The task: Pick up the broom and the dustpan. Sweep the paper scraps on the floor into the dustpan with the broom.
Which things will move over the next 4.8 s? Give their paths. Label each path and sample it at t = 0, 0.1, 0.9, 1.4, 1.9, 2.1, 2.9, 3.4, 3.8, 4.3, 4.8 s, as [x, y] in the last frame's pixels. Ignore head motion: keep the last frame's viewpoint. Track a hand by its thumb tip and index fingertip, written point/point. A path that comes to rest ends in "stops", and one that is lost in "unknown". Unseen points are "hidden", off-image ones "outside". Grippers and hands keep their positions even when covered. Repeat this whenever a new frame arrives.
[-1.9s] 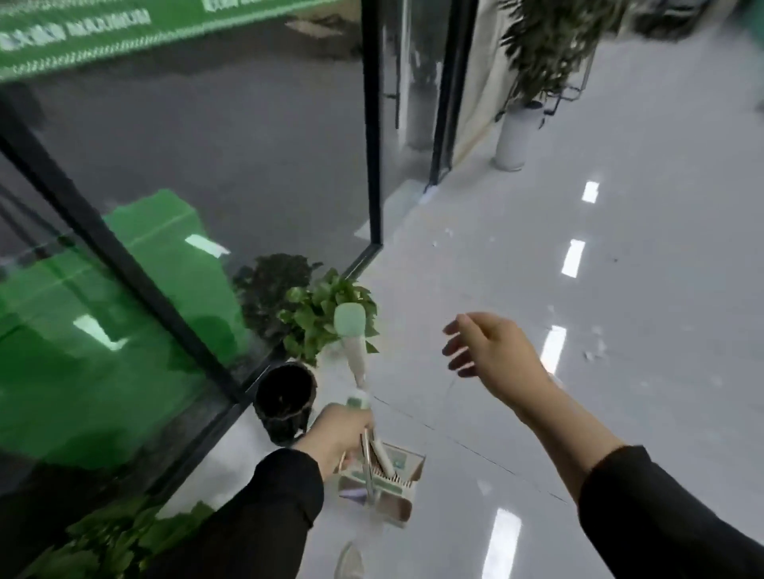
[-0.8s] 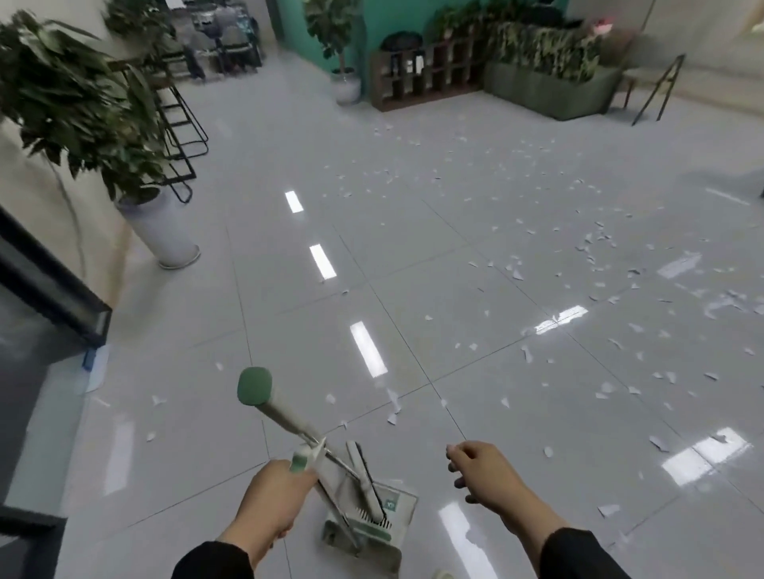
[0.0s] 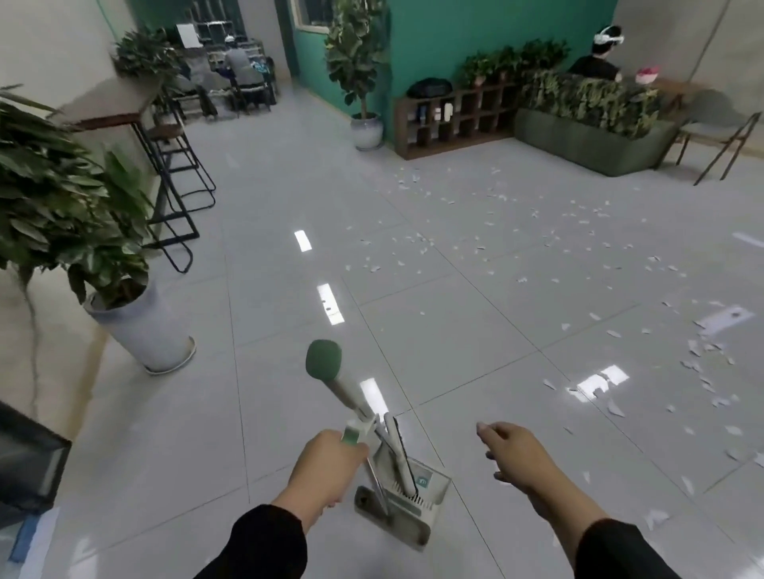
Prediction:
white broom with green-tipped handle: [355, 400] [352, 345] [280, 183] [278, 142] [273, 117] [281, 111] [301, 90] [312, 104] [315, 112] [345, 117] [366, 109]
white and green long-handled dustpan: [400, 501] [384, 428] [299, 209] [282, 161] [281, 128] [284, 127] [301, 101] [301, 102] [305, 107] [332, 106] [355, 105]
left hand: [355, 451]/[351, 465] [351, 388]/[343, 398] [283, 197]/[275, 201] [274, 153]/[270, 154] [272, 124]/[269, 126] [279, 121]/[277, 125] [299, 98]/[296, 99] [295, 104]/[293, 103] [299, 107]/[296, 105] [324, 105]/[321, 104] [349, 101]/[345, 104]
right hand: [479, 424]/[475, 442] [452, 367]/[448, 383] [313, 189]/[313, 196] [296, 141]/[296, 146] [283, 112]/[282, 117] [283, 104]/[283, 111] [299, 90]/[300, 88] [311, 105]/[311, 106] [313, 112]/[314, 112] [342, 117]/[342, 118] [362, 110]/[362, 110]

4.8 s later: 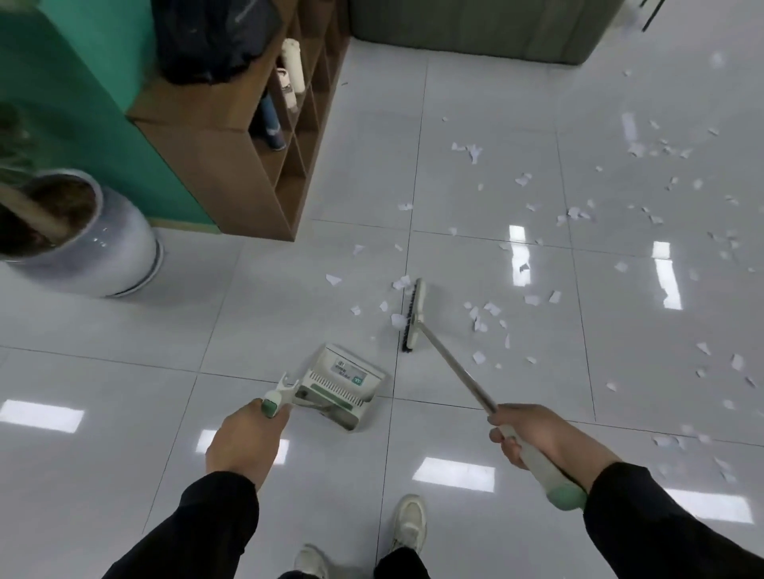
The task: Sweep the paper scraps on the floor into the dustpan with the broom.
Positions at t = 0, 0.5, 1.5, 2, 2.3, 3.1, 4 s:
white broom with green-tipped handle: [473, 387] [301, 285] [415, 295] [391, 344] [422, 347] [222, 341] [477, 305]
white and green long-handled dustpan: [337, 387] [249, 284] [317, 263] [276, 324] [262, 337] [130, 345] [337, 252]
left hand: [284, 399]/[274, 427] [201, 296]/[186, 322] [265, 247]/[253, 264] [225, 312]/[211, 338] [200, 335]/[190, 358] [78, 343]/[56, 364] [288, 229]/[270, 251]
right hand: [491, 426]/[493, 424] [304, 305]/[306, 305] [419, 324]/[421, 329] [404, 374]/[407, 379] [432, 378]/[436, 381] [223, 360]/[226, 362] [480, 327]/[478, 333]

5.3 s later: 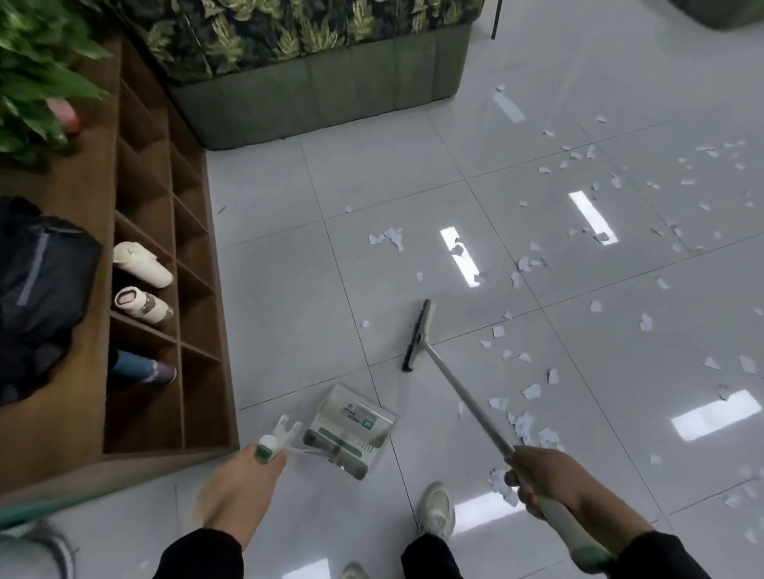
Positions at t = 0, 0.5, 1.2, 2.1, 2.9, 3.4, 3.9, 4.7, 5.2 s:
white broom with green-tipped handle: [487, 424] [424, 362] [453, 295] [348, 156] [455, 179] [430, 187] [568, 251] [567, 417] [592, 269]
white and green long-handled dustpan: [347, 432] [350, 362] [292, 278] [285, 128] [351, 120] [383, 127] [473, 154] [579, 236] [625, 176]
left hand: [278, 443]/[280, 466] [298, 355]/[289, 384] [253, 269]/[237, 286] [262, 122]/[248, 135] [328, 104]/[314, 114] [368, 112]/[351, 117] [458, 133]/[438, 132] [580, 213]/[562, 199] [623, 164]/[609, 147]
right hand: [513, 465]/[508, 477] [436, 381]/[434, 389] [468, 323]/[459, 337] [359, 164]/[357, 172] [455, 194]/[449, 197] [428, 203]/[423, 207] [564, 266]/[556, 271] [534, 411]/[528, 408] [569, 262]/[565, 261]

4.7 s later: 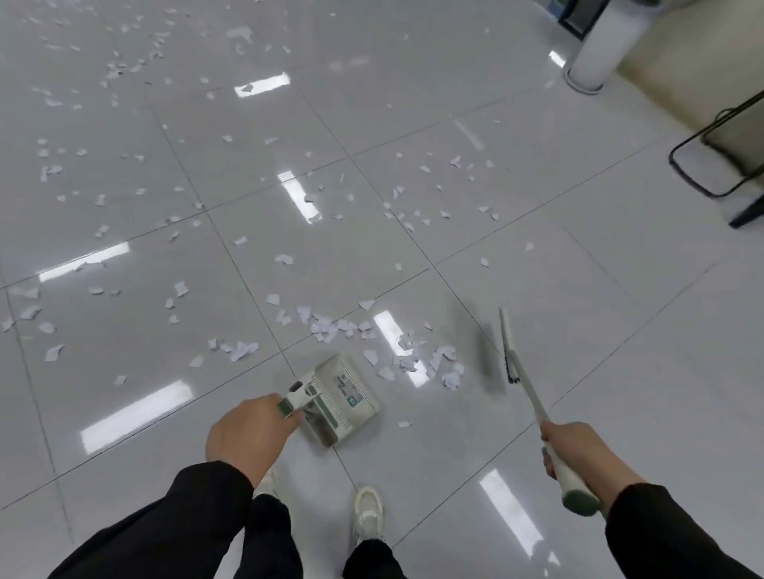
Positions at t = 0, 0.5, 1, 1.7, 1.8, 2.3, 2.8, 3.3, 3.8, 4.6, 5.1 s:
white broom with green-tipped handle: [537, 408] [355, 373] [340, 355] [289, 420] [271, 398] [340, 335] [462, 290] [356, 220] [300, 242] [139, 281] [82, 291]
white and green long-handled dustpan: [335, 401] [239, 349] [216, 315] [207, 363] [196, 367] [219, 334] [335, 261] [307, 249] [205, 277] outside outside
left hand: [300, 402]/[278, 427] [214, 350]/[184, 370] [198, 319]/[175, 334] [182, 353]/[152, 373] [171, 356]/[143, 379] [191, 328]/[176, 344] [298, 260]/[284, 282] [271, 260]/[261, 284] [147, 294]/[143, 324] outside outside
right hand: [545, 440]/[547, 447] [352, 400]/[349, 403] [341, 391]/[337, 397] [284, 449]/[280, 454] [268, 425]/[267, 428] [341, 364]/[338, 371] [461, 310]/[461, 310] [360, 235]/[360, 236] [307, 275]/[302, 276] [142, 286]/[143, 277] [82, 321]/[86, 324]

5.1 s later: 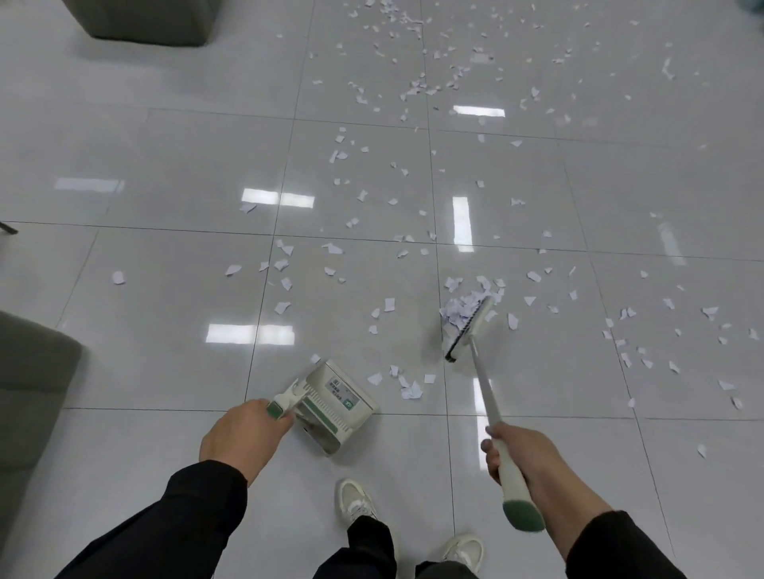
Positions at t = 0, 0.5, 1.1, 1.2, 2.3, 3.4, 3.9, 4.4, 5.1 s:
white broom with green-tipped handle: [491, 404] [345, 438] [552, 431] [591, 427] [313, 321] [349, 226] [111, 168] [18, 203] [269, 192]
white and green long-handled dustpan: [331, 406] [275, 475] [410, 465] [437, 447] [261, 355] [183, 242] [42, 212] outside [133, 178]
left hand: [290, 407]/[275, 432] [218, 483]/[206, 523] [358, 469]/[352, 509] [391, 455]/[385, 492] [204, 374]/[198, 407] [130, 234]/[116, 258] outside outside [86, 171]/[63, 188]
right hand: [482, 435]/[483, 438] [361, 454]/[357, 458] [573, 447]/[578, 452] [618, 446]/[622, 448] [331, 337]/[330, 345] [358, 234]/[363, 239] [119, 176]/[124, 185] [29, 209]/[35, 216] [275, 202]/[276, 204]

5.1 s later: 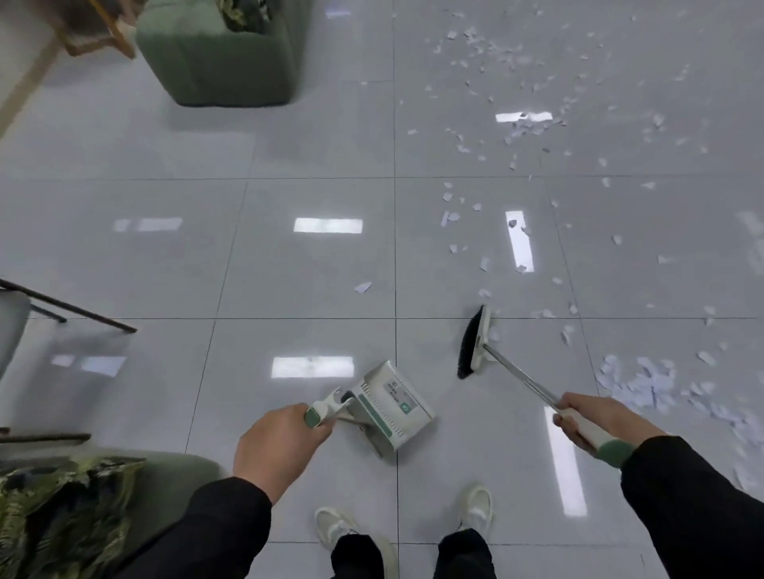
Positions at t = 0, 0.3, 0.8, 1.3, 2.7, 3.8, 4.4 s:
white broom with green-tipped handle: [537, 389] [640, 367] [443, 275] [438, 248] [473, 100] [629, 72] outside
white and green long-handled dustpan: [388, 408] [448, 370] [383, 309] [348, 252] [430, 93] [522, 55] outside
left hand: [334, 410]/[310, 438] [385, 373]/[367, 402] [337, 313]/[326, 336] [320, 252]/[300, 266] [402, 84]/[390, 96] [486, 33]/[474, 43] outside
right hand: [557, 409]/[558, 412] [658, 389]/[654, 392] [455, 289]/[452, 295] [449, 257]/[448, 264] [480, 106]/[476, 116] [637, 78]/[635, 84] outside/[490, 1]

